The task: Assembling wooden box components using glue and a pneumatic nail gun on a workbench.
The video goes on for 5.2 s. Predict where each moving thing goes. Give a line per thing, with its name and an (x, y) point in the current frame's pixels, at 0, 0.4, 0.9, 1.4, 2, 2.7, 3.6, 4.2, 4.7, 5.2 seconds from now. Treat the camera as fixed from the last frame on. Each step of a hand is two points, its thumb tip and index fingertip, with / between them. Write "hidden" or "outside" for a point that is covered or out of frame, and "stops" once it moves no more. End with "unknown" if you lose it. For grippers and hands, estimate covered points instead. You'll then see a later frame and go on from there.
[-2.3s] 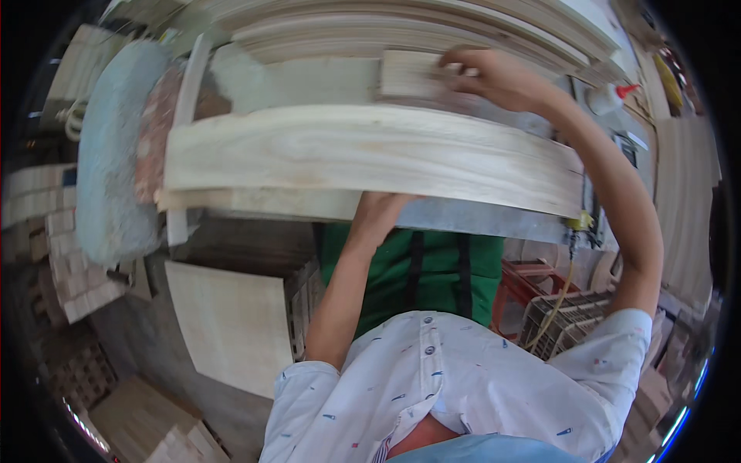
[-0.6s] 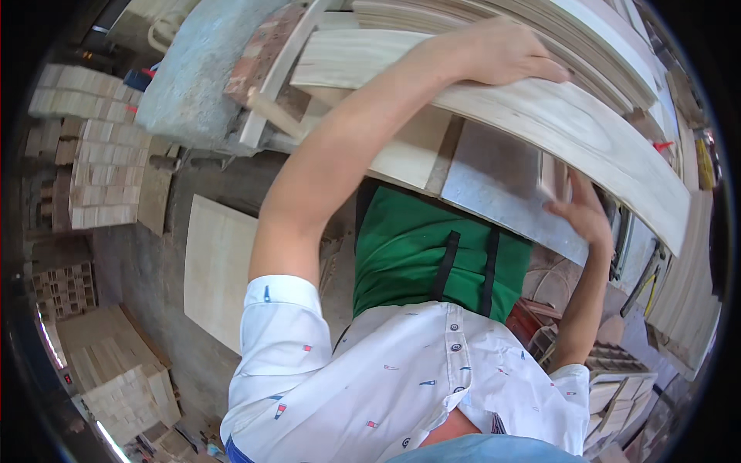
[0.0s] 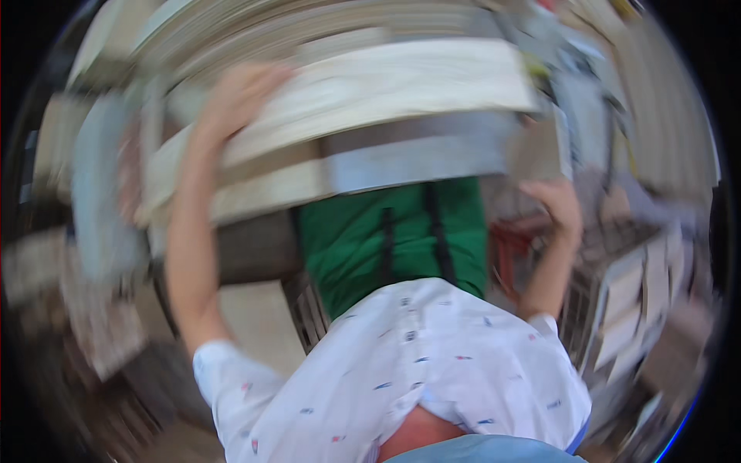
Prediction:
long wooden plank: (342, 98) (365, 85) (355, 83) (353, 83) (352, 84) (408, 90) (398, 88) (397, 86) (388, 89) (379, 88)
short wooden end piece: (540, 146) (495, 129) (479, 123) (479, 121) (476, 122) (487, 118) (485, 120) (490, 125) (502, 134) (501, 138)
yellow-green pneumatic nail gun: (548, 111) (548, 111) (548, 111) (548, 111) (548, 111) (548, 111) (548, 111) (548, 111) (548, 111) (525, 93)
left hand: (288, 73)/(289, 80) (262, 73)/(240, 95) (258, 76)/(239, 99) (260, 77)/(240, 99) (261, 79)/(245, 98) (497, 125)/(518, 105) (492, 121)/(507, 104) (494, 127)/(510, 107) (491, 120)/(509, 108) (498, 123)/(507, 104)
right hand: (518, 189)/(521, 164) (485, 155)/(495, 87) (474, 141)/(477, 75) (474, 140)/(475, 74) (471, 139)/(473, 75) (467, 137)/(471, 73) (467, 138)/(471, 73) (475, 137)/(481, 73) (513, 117)/(512, 92) (518, 103)/(531, 88)

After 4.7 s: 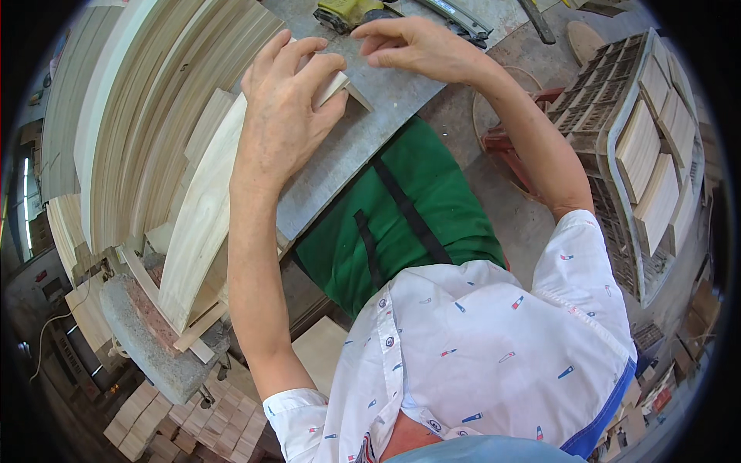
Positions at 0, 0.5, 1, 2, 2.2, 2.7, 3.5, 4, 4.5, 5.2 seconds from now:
long wooden plank: (222, 171) (218, 175) (215, 188) (221, 189) (221, 189) (223, 188) (250, 161) (254, 137) (256, 142) (210, 205)
short wooden end piece: (358, 96) (361, 100) (360, 102) (361, 107) (361, 108) (360, 107) (357, 93) (331, 83) (330, 83) (363, 96)
yellow-green pneumatic nail gun: (373, 16) (377, 20) outside (421, 26) (416, 33) (411, 37) (493, 20) (464, 54) (459, 61) outside
left hand: (336, 94)/(340, 66) (346, 90)/(337, 64) (350, 85)/(345, 63) (354, 85)/(348, 49) (354, 83)/(348, 49) (352, 85)/(346, 55) (290, 44)/(288, 26) (274, 62)/(276, 51) (275, 62)/(277, 53) (304, 41)/(301, 51)
right hand: (371, 60)/(355, 35) (386, 31)/(388, 6) (377, 2)/outside (416, 57)/(438, 36) (411, 62)/(433, 41) (414, 62)/(445, 50) (458, 42)/(461, 25) (458, 93)/(446, 69) (452, 97)/(438, 71) outside

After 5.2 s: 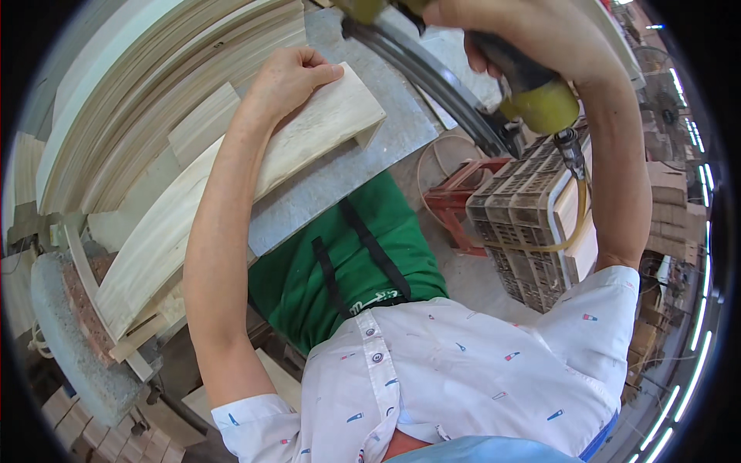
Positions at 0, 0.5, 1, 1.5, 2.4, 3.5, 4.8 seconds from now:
long wooden plank: (191, 197) (192, 193) (189, 192) (188, 192) (187, 191) (220, 169) (209, 44)
short wooden end piece: (368, 134) (369, 135) (368, 135) (368, 136) (368, 133) hidden outside
small flat wooden block: (204, 123) (204, 123) (204, 123) (204, 123) (204, 123) (204, 123) (285, 126)
yellow-green pneumatic nail gun: (469, 41) (443, 46) (443, 54) (449, 63) (487, 70) (423, 108) (407, 86)
left hand: (340, 71)/(328, 78) (341, 71)/(328, 76) (341, 71)/(327, 76) (341, 71)/(329, 75) (339, 71)/(327, 73) (170, 245)/(173, 230) (97, 123)/(121, 148)
right hand: (445, 19)/(429, 3) (419, 41)/(415, 38) (420, 45)/(414, 38) (430, 54)/(415, 40) (458, 60)/(454, 50) (395, 66)/(400, 48) (307, 163)/(276, 95)

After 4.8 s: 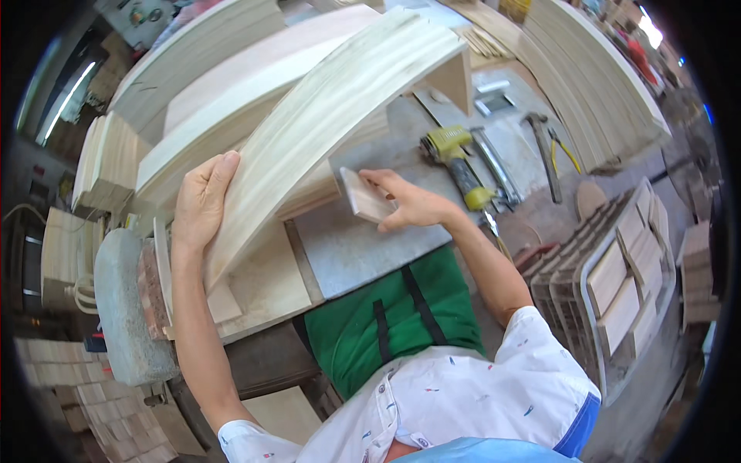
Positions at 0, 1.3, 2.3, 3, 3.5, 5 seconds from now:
long wooden plank: (313, 116) (145, 313) (327, 256) (323, 260) (323, 260) (309, 257)
short wooden end piece: (452, 79) (307, 314) (196, 303) (192, 299) (192, 299) (214, 302)
short wooden end piece: (222, 301) hidden (447, 171) (448, 189) (448, 189) (425, 181)
small flat wooden block: (367, 196) (299, 186) stops
white glue bottle with red nozzle: (428, 99) (428, 99) (428, 99) (451, 77) (473, 53) (199, 219)
left hand: (230, 151)/(241, 176) (81, 256)/(100, 237) (310, 283)/(323, 284) (335, 335)/(332, 328) (258, 333)/(238, 331) (239, 303)/(232, 299)
right hand: (380, 227)/(362, 170) (330, 186)/(324, 165) (447, 196)/(447, 198) (452, 91)/(464, 82) (475, 43)/(471, 38) (188, 231)/(184, 208)

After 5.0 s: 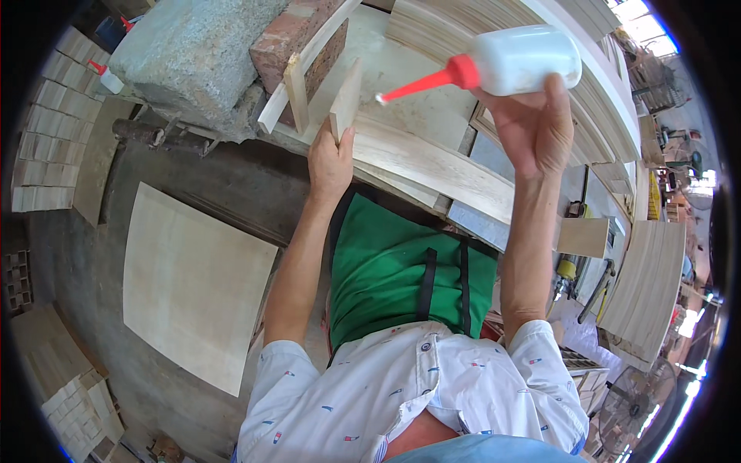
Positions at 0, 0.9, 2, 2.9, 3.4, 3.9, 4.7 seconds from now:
long wooden plank: (446, 168) (442, 170) (444, 168) (492, 196) (486, 189) (483, 190) (474, 186)
short wooden end piece: (345, 102) (346, 106) (345, 105) (353, 107) (484, 154) (479, 153) (465, 146)
white glue bottle with red nozzle: (515, 61) (432, 43) (437, 15) (665, 278) (648, 258) (645, 255) (648, 293)
left hand: (350, 128)/(339, 117) (352, 130)/(341, 117) (350, 130)/(340, 120) (470, 228)/(470, 178) (560, 253)/(580, 196) (556, 249)/(578, 201) (556, 248)/(576, 200)
right hand: (555, 77)/(521, 40) (442, 55)/(434, 23) (436, 15)/outside (661, 270)/(663, 265) (644, 244)/(646, 242) (644, 244)/(647, 241) (646, 292)/(645, 282)

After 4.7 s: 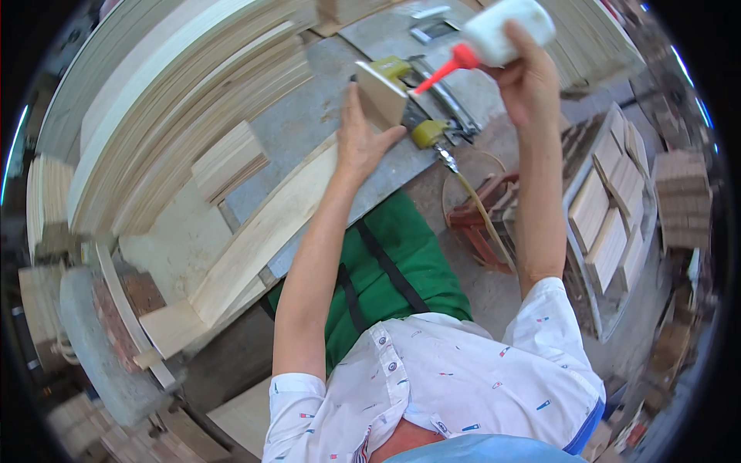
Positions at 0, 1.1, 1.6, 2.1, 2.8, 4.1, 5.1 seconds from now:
long wooden plank: (272, 226) (278, 226) (270, 209) (249, 227) (270, 213) (248, 233) (256, 247)
short wooden end piece: (174, 326) (170, 326) (152, 321) (145, 329) (149, 322) (143, 328) (166, 346)
short wooden end piece: (381, 95) (350, 120) (355, 109) (322, 135) (374, 105) (292, 154) (269, 142)
white glue bottle with red nozzle: (504, 32) (352, 51) (367, 45) stops
left hand: (400, 131)/(347, 83) (288, 250)/(257, 218) (270, 244)/(245, 214) (258, 254)/(232, 226) (234, 258)/(208, 238) (174, 298)/(171, 299) (178, 310)/(170, 295)
right hand: (515, 26)/(503, 17) (369, 36)/(345, 33) (425, 60)/(402, 51) (395, 124)/(390, 115) (397, 116)/(402, 113) (389, 114)/(391, 110) (375, 264)/(371, 264)

